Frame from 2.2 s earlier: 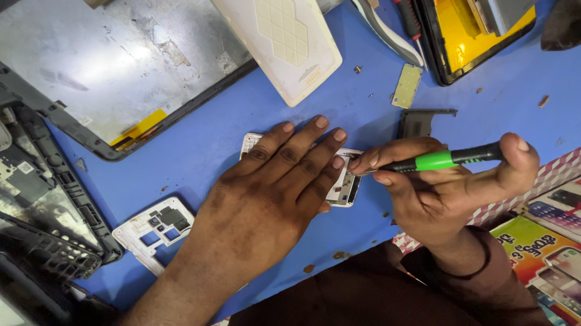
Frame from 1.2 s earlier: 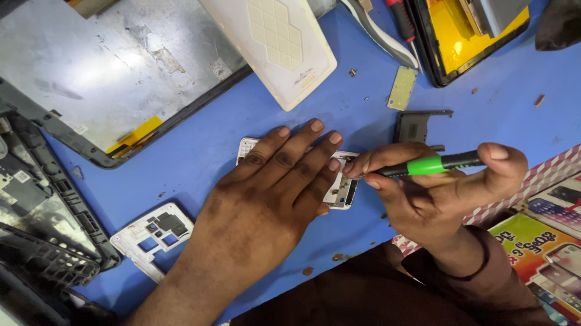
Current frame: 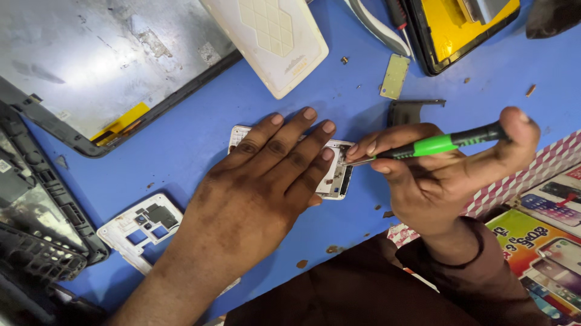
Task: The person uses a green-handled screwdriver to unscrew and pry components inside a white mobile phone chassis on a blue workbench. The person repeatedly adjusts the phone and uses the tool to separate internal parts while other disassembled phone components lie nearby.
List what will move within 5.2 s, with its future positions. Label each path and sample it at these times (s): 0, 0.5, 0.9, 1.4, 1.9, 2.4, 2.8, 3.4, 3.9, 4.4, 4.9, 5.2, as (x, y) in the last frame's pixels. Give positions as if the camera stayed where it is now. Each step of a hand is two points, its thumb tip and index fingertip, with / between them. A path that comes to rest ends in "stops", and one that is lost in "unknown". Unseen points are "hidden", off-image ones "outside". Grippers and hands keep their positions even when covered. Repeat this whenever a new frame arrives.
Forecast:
green and black screwdriver: (429, 146) (416, 152) (416, 157) (421, 149) (412, 153) (412, 155) (421, 140) (416, 151) (415, 134) (411, 142) (416, 138) (415, 137)
right hand: (376, 155)/(488, 116) (362, 161)/(450, 124) (359, 161)/(442, 126) (372, 160)/(477, 112) (360, 166)/(437, 123) (362, 166)/(432, 129) (374, 156)/(466, 103) (369, 165)/(444, 127) (371, 153)/(458, 103) (365, 159)/(451, 110) (366, 157)/(455, 106) (370, 155)/(458, 104)

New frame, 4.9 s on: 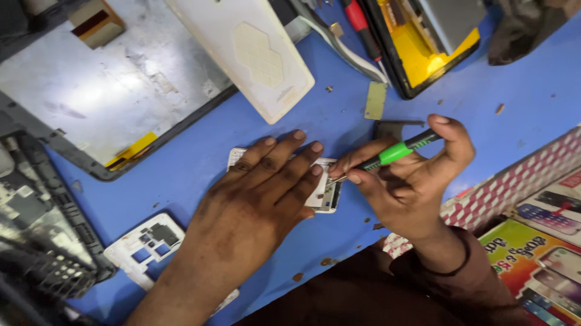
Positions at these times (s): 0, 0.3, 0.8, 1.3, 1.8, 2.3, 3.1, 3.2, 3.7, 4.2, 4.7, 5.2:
right hand: (351, 172)/(420, 126) (354, 170)/(423, 124) (353, 173)/(424, 129) (353, 172)/(427, 122) (352, 174)/(419, 124) (356, 171)/(430, 121) (346, 175)/(414, 133) (347, 174)/(415, 133) (348, 180)/(416, 133) (349, 179)/(418, 130) (351, 181)/(419, 138) (352, 175)/(420, 134)

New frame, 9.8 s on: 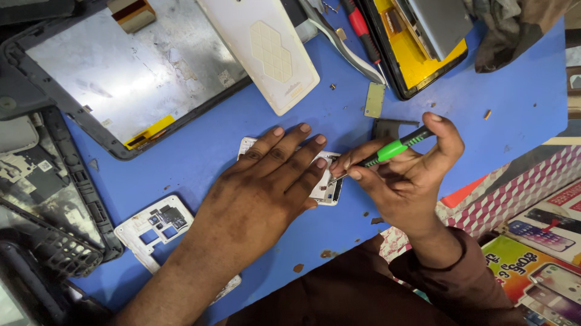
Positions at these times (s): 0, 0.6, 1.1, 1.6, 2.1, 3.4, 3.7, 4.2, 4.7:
green and black screwdriver: (388, 151) (388, 160) (389, 156) (387, 155) (386, 155) (386, 155) (386, 157) (384, 160) (423, 149)
opened white phone chassis: (289, 171) (290, 173) (289, 172) (290, 172) (290, 173) (289, 174) (289, 173) (290, 176) (296, 185)
left hand: (314, 207)/(321, 162) (316, 207)/(322, 163) (316, 207)/(322, 164) (317, 207)/(322, 163) (316, 209)/(323, 163) (314, 210)/(322, 163) (313, 209)/(320, 165) (312, 212)/(320, 169) (318, 220)/(325, 181)
right hand: (354, 169)/(418, 120) (349, 174)/(413, 136) (353, 170)/(416, 126) (350, 172)/(411, 129) (353, 172)/(413, 127) (350, 170)/(414, 127) (351, 171)/(411, 130) (348, 174)/(411, 134) (381, 158)/(468, 118)

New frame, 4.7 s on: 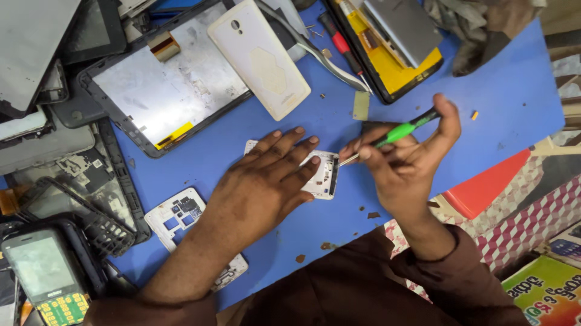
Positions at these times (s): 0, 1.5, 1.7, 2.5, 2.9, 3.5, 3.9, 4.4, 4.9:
green and black screwdriver: (397, 134) (377, 144) (374, 145) (373, 140) (373, 138) (370, 148) (369, 148) (373, 139) (373, 138)
left hand: (309, 199)/(315, 166) (311, 199)/(312, 165) (310, 196)/(310, 162) (308, 194)/(308, 160) stops
right hand: (363, 145)/(430, 104) (345, 161)/(399, 118) (343, 163)/(391, 122) (345, 156)/(397, 111) (345, 154)/(394, 112) (339, 163)/(385, 129) (341, 163)/(387, 124) (344, 155)/(394, 112) (343, 155)/(390, 114)

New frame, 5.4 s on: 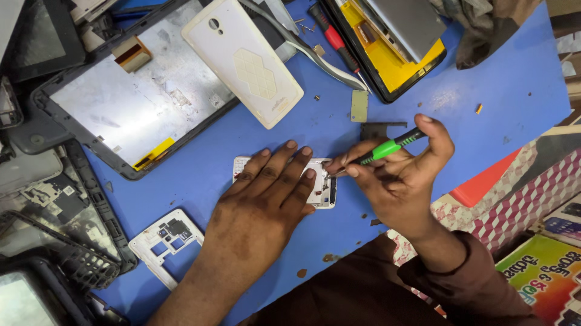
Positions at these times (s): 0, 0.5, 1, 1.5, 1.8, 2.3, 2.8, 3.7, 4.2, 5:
green and black screwdriver: (383, 150) (379, 158) (381, 157) (389, 156) (386, 155) (379, 163) (387, 157) (406, 139) (416, 191) hidden
opened white phone chassis: (283, 183) (283, 183) (284, 183) (286, 186) (285, 185) (286, 183) (285, 182) (285, 186) (288, 192) (295, 232)
left hand: (312, 214)/(309, 176) (312, 214)/(309, 175) (312, 212)/(308, 177) (314, 217)/(311, 180) (313, 216)/(310, 179) (314, 214)/(311, 175) (314, 214)/(310, 174) (313, 216)/(310, 177) (316, 219)/(307, 185) (307, 227)/(295, 212)
right hand: (352, 164)/(408, 119) (345, 175)/(397, 134) (348, 173)/(402, 135) (356, 169)/(419, 126) (352, 171)/(413, 129) (347, 179)/(400, 138) (350, 171)/(410, 137) (374, 153)/(436, 108) (414, 191)/(430, 175) (454, 111)/(427, 125)

